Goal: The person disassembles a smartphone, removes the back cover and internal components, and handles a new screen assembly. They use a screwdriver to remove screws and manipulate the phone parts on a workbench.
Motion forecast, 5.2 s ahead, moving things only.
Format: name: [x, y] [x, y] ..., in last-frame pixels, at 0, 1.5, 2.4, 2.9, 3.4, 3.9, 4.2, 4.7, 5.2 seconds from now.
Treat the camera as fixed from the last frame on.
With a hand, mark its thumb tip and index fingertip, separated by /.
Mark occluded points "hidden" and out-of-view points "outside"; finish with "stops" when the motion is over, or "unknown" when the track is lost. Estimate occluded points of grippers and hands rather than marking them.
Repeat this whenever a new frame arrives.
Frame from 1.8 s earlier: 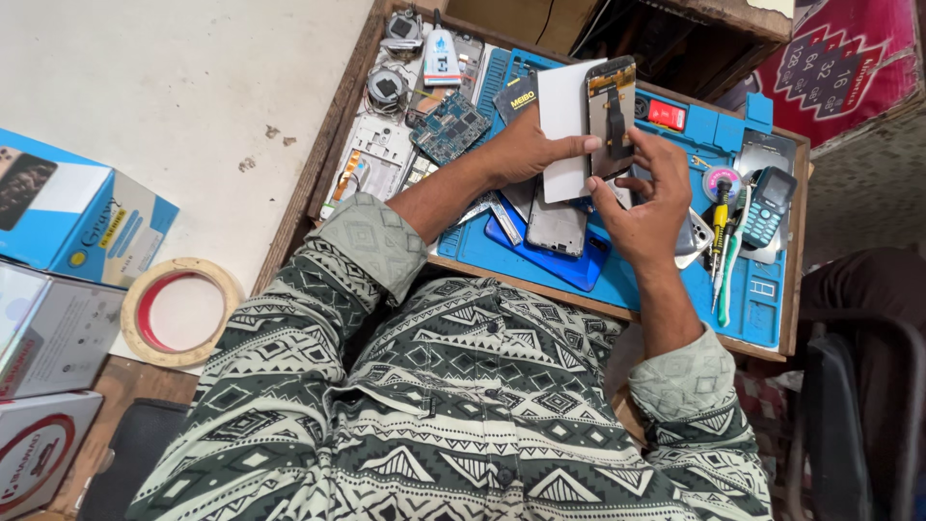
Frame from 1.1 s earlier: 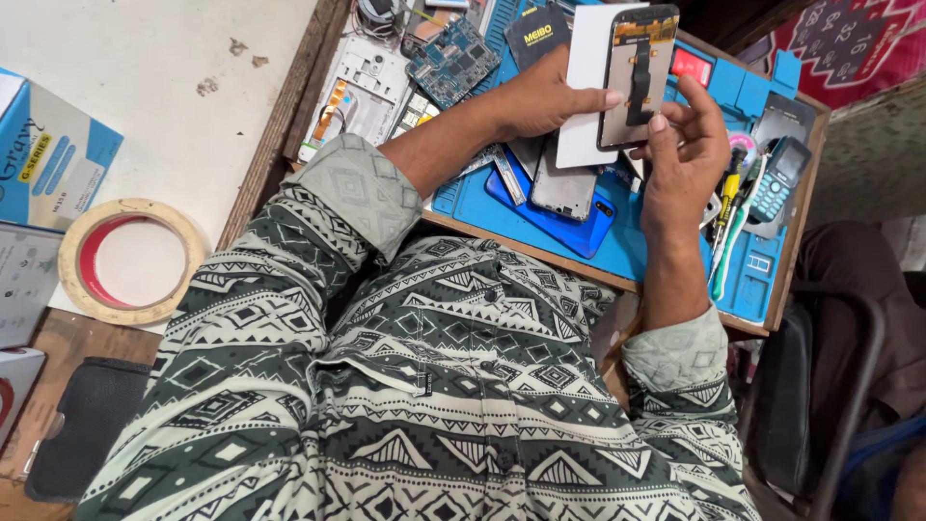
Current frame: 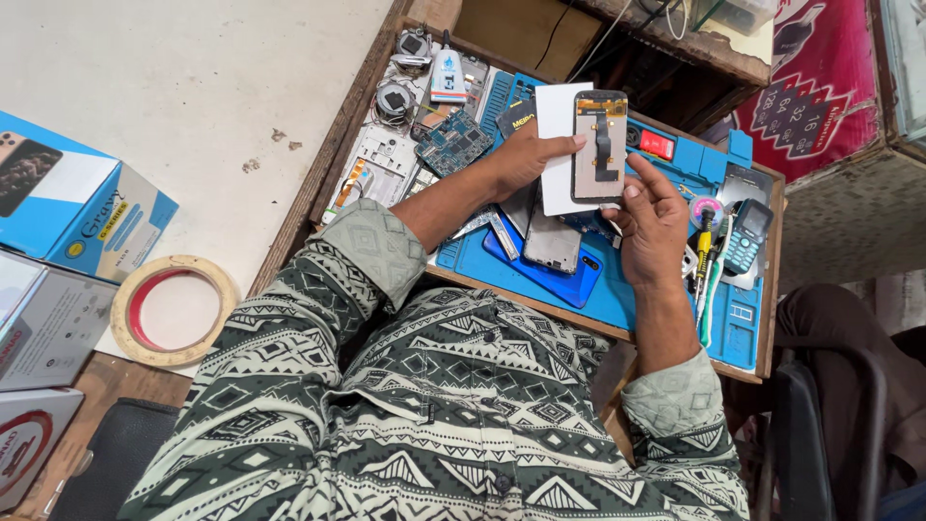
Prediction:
left hand: [582, 139]/[594, 130] [587, 149]/[596, 136] [591, 151]/[596, 142] [590, 156]/[600, 142] [583, 166]/[586, 149] [587, 167]/[594, 152] [589, 165]/[598, 149] stops
right hand: [629, 185]/[631, 158] [627, 186]/[636, 171] [587, 197]/[631, 161] [583, 198]/[628, 159] [592, 209]/[634, 167] [596, 196]/[640, 156] [590, 195]/[631, 153] [583, 198]/[626, 155] [594, 193]/[623, 158]

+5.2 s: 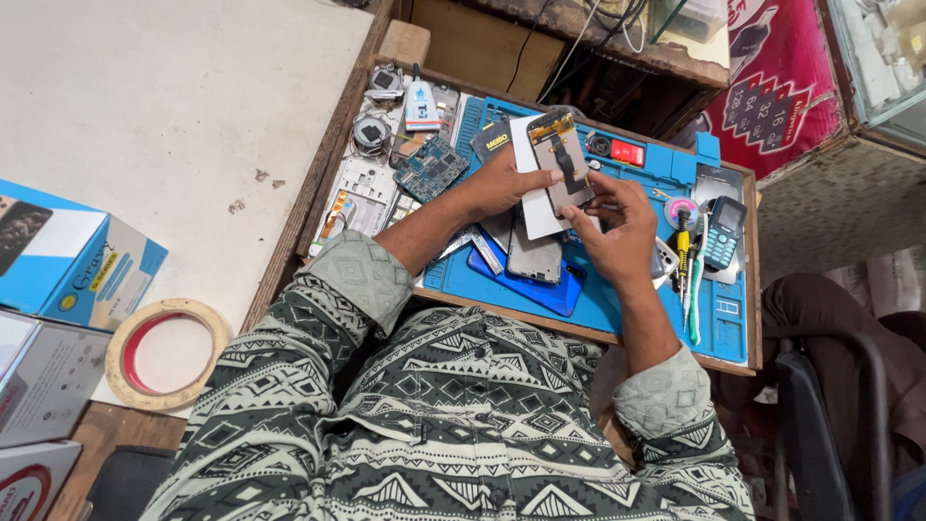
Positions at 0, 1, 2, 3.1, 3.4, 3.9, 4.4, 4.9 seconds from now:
phone screen assembly with white backing sheet: [557, 164] [550, 175] [541, 175] [535, 178] [535, 178] [535, 180] [541, 176] [550, 168]
left hand: [556, 179]/[562, 165] [549, 178]/[558, 157] [540, 188]/[567, 155] [541, 188]/[567, 166] [540, 188]/[566, 164] [546, 181]/[561, 161] [534, 137]/[557, 165] [547, 164]/[561, 162]
right hand: [565, 212]/[588, 176] [585, 201]/[587, 179] [577, 205]/[581, 179] [558, 218]/[568, 178] [558, 218]/[567, 177] [562, 218]/[570, 180] [570, 216]/[579, 182] [579, 209]/[589, 178]

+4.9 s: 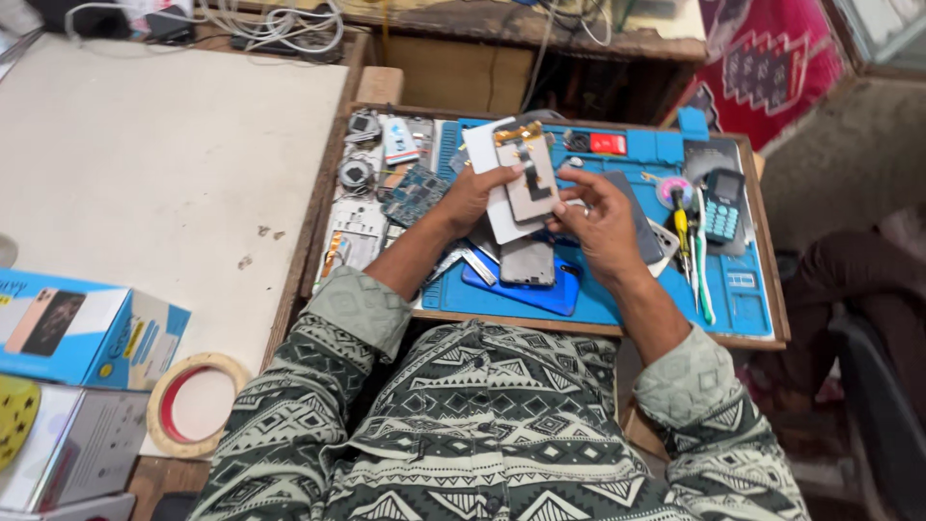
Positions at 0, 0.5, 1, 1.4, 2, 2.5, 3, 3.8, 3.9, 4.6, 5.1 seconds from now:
phone screen assembly with white backing sheet: [521, 172] [521, 172] [515, 180] [505, 173] [506, 175] [504, 168] [504, 176] [502, 174] [504, 176] [513, 182] [514, 180]
left hand: [516, 169]/[532, 165] [515, 174]/[527, 170] [510, 190]/[537, 153] [508, 180]/[529, 149] [511, 184]/[527, 151] [506, 181]/[520, 148] [508, 188]/[519, 159] [506, 183]/[522, 147] [509, 185]/[523, 151] [515, 192]/[535, 157] [517, 194]/[536, 157]
right hand: [557, 205]/[561, 174] [562, 197]/[569, 169] [564, 192]/[564, 184] [529, 226]/[547, 179] [526, 223]/[547, 177] [509, 412]/[485, 396] [550, 474]/[546, 496] [542, 223]/[569, 169] [538, 236]/[565, 175] [535, 234]/[556, 184] [531, 230]/[556, 185]

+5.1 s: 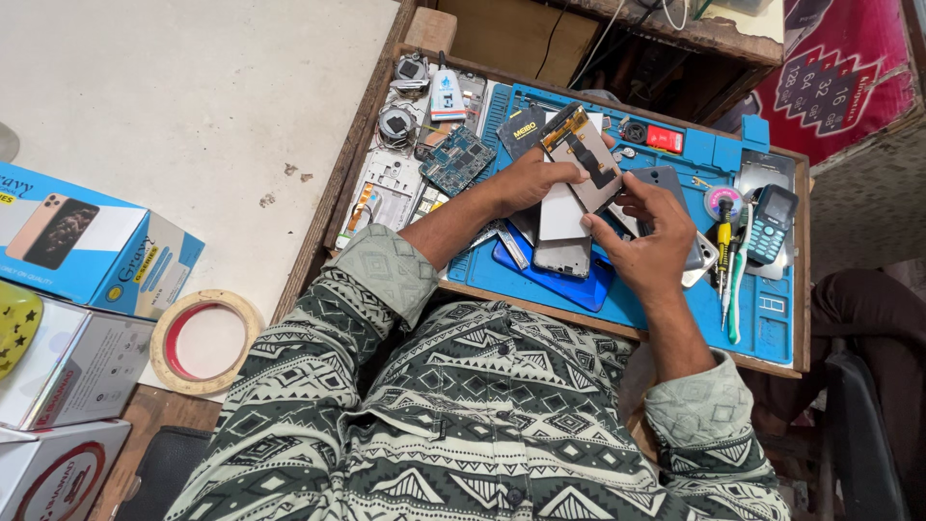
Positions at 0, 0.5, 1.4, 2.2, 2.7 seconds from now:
right hand: [585, 219]/[624, 177] [588, 220]/[623, 180] [622, 207]/[624, 192] [614, 210]/[619, 192] [614, 210]/[621, 193]

